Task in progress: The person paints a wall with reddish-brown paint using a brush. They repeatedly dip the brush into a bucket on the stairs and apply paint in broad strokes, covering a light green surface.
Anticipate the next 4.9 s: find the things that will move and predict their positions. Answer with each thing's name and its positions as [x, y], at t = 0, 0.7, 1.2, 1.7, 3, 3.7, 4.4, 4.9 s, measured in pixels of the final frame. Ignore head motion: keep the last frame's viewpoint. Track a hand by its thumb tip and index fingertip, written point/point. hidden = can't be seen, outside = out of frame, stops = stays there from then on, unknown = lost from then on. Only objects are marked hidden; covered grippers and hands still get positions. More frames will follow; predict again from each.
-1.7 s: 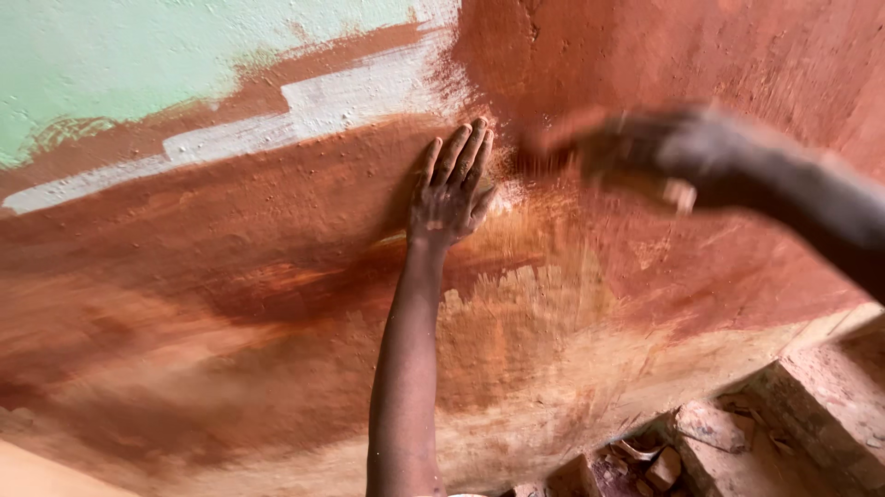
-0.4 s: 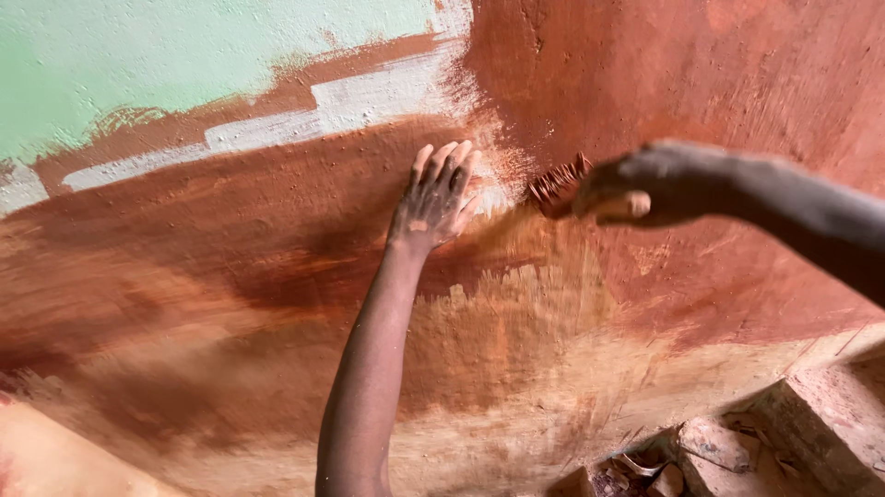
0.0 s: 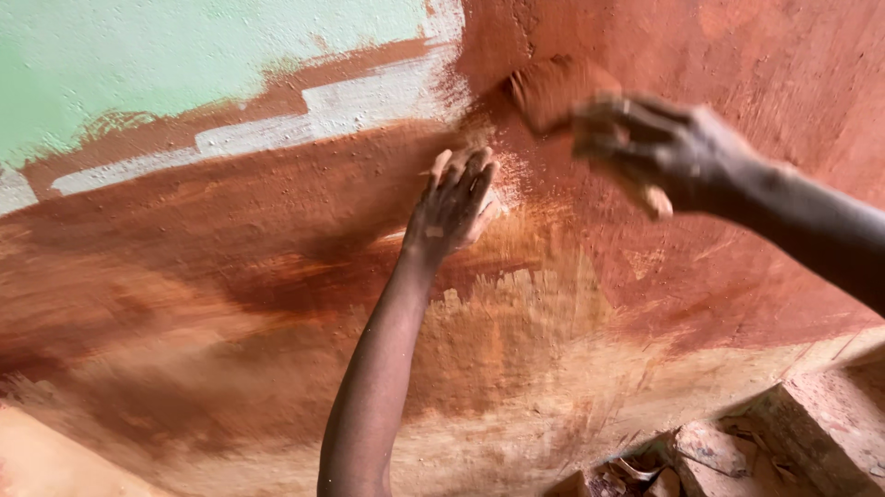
paint-covered wide brush: [581, 117] [589, 151] [650, 251] [681, 354] outside outside outside outside
left hand: [498, 199]/[492, 156] [515, 234]/[511, 198] [545, 250]/[542, 216] [579, 310]/[576, 274] outside outside outside outside
right hand: [602, 160]/[576, 158] [639, 183]/[586, 184] [674, 288]/[658, 288] [688, 372]/[664, 365] outside outside outside outside

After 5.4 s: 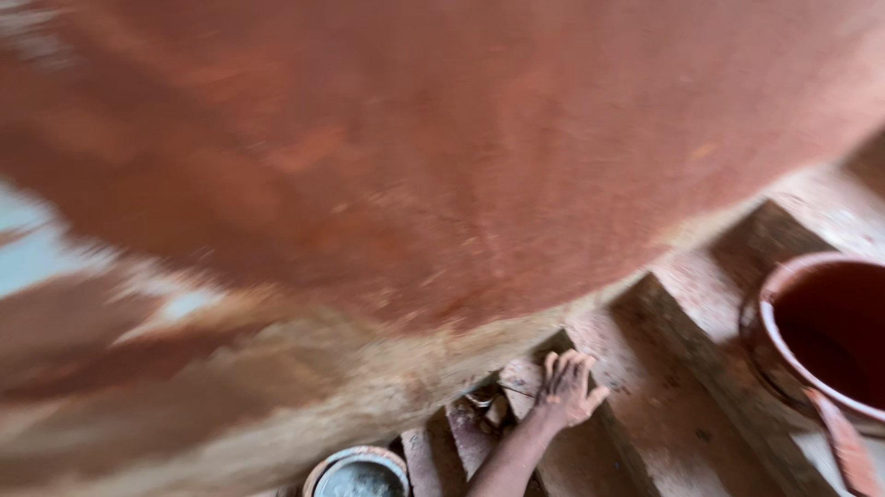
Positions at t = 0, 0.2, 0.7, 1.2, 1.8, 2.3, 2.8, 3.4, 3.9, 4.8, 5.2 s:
paint-covered wide brush: [843, 445] [677, 357] [556, 326] [357, 324] [137, 292] [49, 292] [168, 321] [241, 340] [262, 328] [210, 356] [338, 300]
left hand: [605, 393]/[592, 358] [556, 384]/[540, 347] [389, 389]/[366, 364] [225, 334]/[177, 312] [185, 310]/[118, 287] [188, 316]/[126, 287] [189, 334]/[145, 284] [141, 322]/[132, 271] [209, 338]/[185, 311] [180, 311]/[162, 292] [194, 313]/[165, 287]
right hand: [745, 417]/[722, 405] [690, 385]/[667, 368] [618, 370]/[579, 346] [404, 343]/[387, 320] [186, 330]/[179, 316] [115, 320]/[61, 320] [216, 361]/[180, 359] [273, 384]/[250, 372] [300, 367]/[270, 358] [241, 392]/[221, 390] [336, 325]/[335, 319]

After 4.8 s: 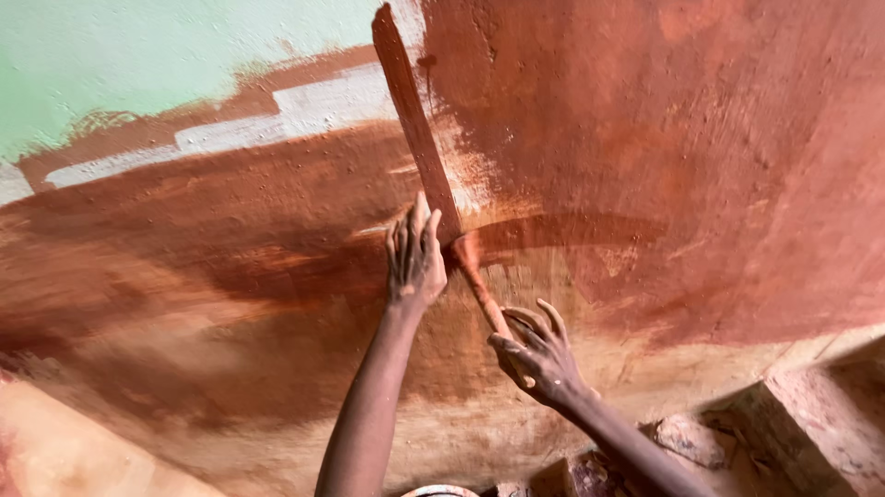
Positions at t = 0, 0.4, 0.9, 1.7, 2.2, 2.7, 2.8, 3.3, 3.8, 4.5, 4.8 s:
paint-covered wide brush: [478, 287] [669, 248] [527, 280] [464, 86] [509, 195] [494, 179] [492, 229] [501, 139] [527, 181] [583, 232] [531, 246]
left hand: [428, 238]/[433, 205] [433, 247]/[425, 205] [434, 213]/[432, 178] [410, 212]/[418, 177] [412, 208]/[414, 183] [405, 210]/[406, 187] [405, 215]/[407, 191] [419, 228]/[424, 197] [438, 225]/[436, 198] [441, 261]/[442, 216] [453, 248]/[431, 208]
right hand: [499, 343]/[489, 331] [650, 282]/[657, 273] [561, 332]/[523, 310] [525, 161]/[493, 154] [550, 223]/[526, 223] [523, 232]/[497, 225] [526, 270]/[506, 268] [528, 201]/[519, 198] [548, 234]/[537, 226] [578, 275]/[577, 271] [530, 294]/[524, 291]

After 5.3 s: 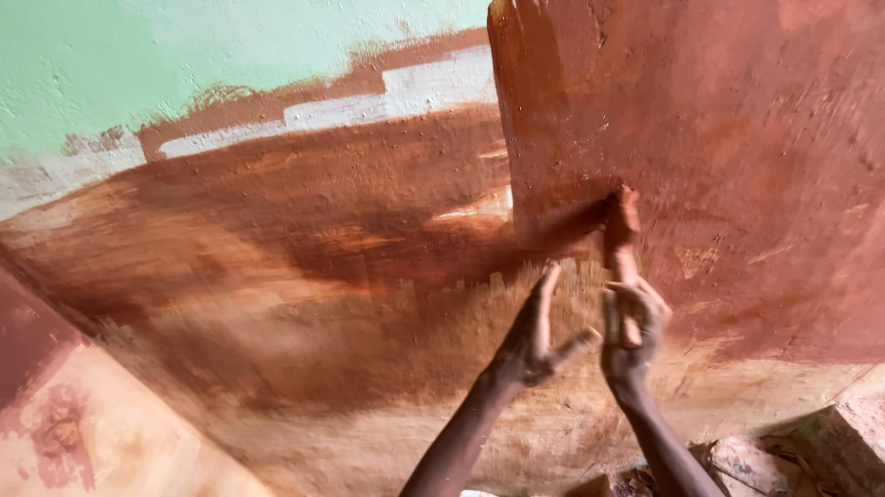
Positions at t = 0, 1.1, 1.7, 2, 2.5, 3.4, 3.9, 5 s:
paint-covered wide brush: [624, 251] [542, 231] [489, 254] [529, 235] [450, 241] [522, 238] [436, 229] [521, 235]
left hand: [587, 338]/[551, 267] [542, 275]/[551, 242] [509, 286]/[503, 268] [531, 267]/[529, 247] [463, 274]/[476, 271] [549, 290]/[541, 251] [450, 270]/[444, 245] [516, 276]/[522, 250]
right hand: [609, 294]/[613, 286] [576, 302]/[581, 253] [601, 301]/[596, 266] [602, 261]/[599, 231] [605, 220]/[607, 199] [568, 163]/[581, 125] [562, 168]/[583, 123] [560, 178]/[578, 118]

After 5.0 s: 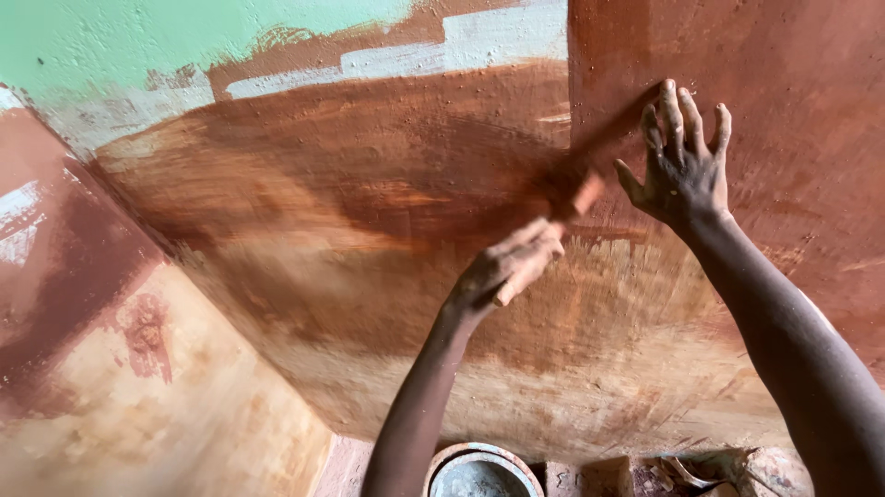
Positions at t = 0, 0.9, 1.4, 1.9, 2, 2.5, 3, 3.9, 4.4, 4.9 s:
paint-covered wide brush: [556, 224] [503, 186] [522, 178] [407, 92] [432, 102] [445, 79] [523, 223] [473, 84] [546, 184] [428, 103]
left hand: [544, 264]/[554, 239] [491, 195]/[495, 188] [525, 223]/[534, 207] [434, 133]/[428, 109] [446, 138]/[440, 116] [440, 120]/[441, 106] [503, 227]/[533, 226] [462, 115]/[459, 102] [530, 189]/[539, 177] [462, 149]/[460, 125]
right hand: [617, 168]/[649, 104] [621, 178]/[651, 108] [605, 197]/[636, 94] [607, 192]/[629, 92] [610, 194]/[629, 93] [615, 192]/[626, 95] [616, 156]/[623, 50] [607, 159]/[628, 43] [615, 158]/[622, 49] [618, 154]/[624, 47]

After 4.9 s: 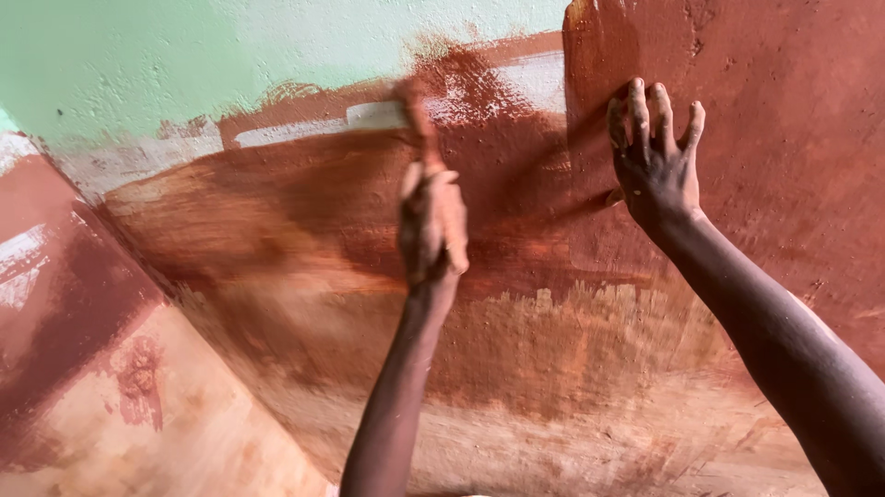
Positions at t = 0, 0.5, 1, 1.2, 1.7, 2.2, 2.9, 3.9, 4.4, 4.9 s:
paint-covered wide brush: [430, 155] [442, 126] [516, 147] [424, 141] [531, 138] [492, 129] [458, 131] [521, 138] [587, 125] [611, 187]
left hand: [463, 199]/[461, 175] [456, 173]/[450, 156] [518, 172]/[519, 155] [428, 182]/[422, 168] [536, 163]/[542, 146] [519, 148]/[519, 136] [488, 151]/[495, 141] [536, 164]/[537, 146] [584, 188]/[562, 137] [522, 149]/[508, 125]
right hand: [617, 199]/[620, 101] [628, 155]/[624, 88] [610, 169]/[609, 66] [613, 168]/[610, 62] [613, 161]/[605, 60] [616, 150]/[603, 64] [608, 156]/[600, 60] [585, 199]/[589, 181] [622, 156]/[623, 116] [643, 220]/[646, 211]

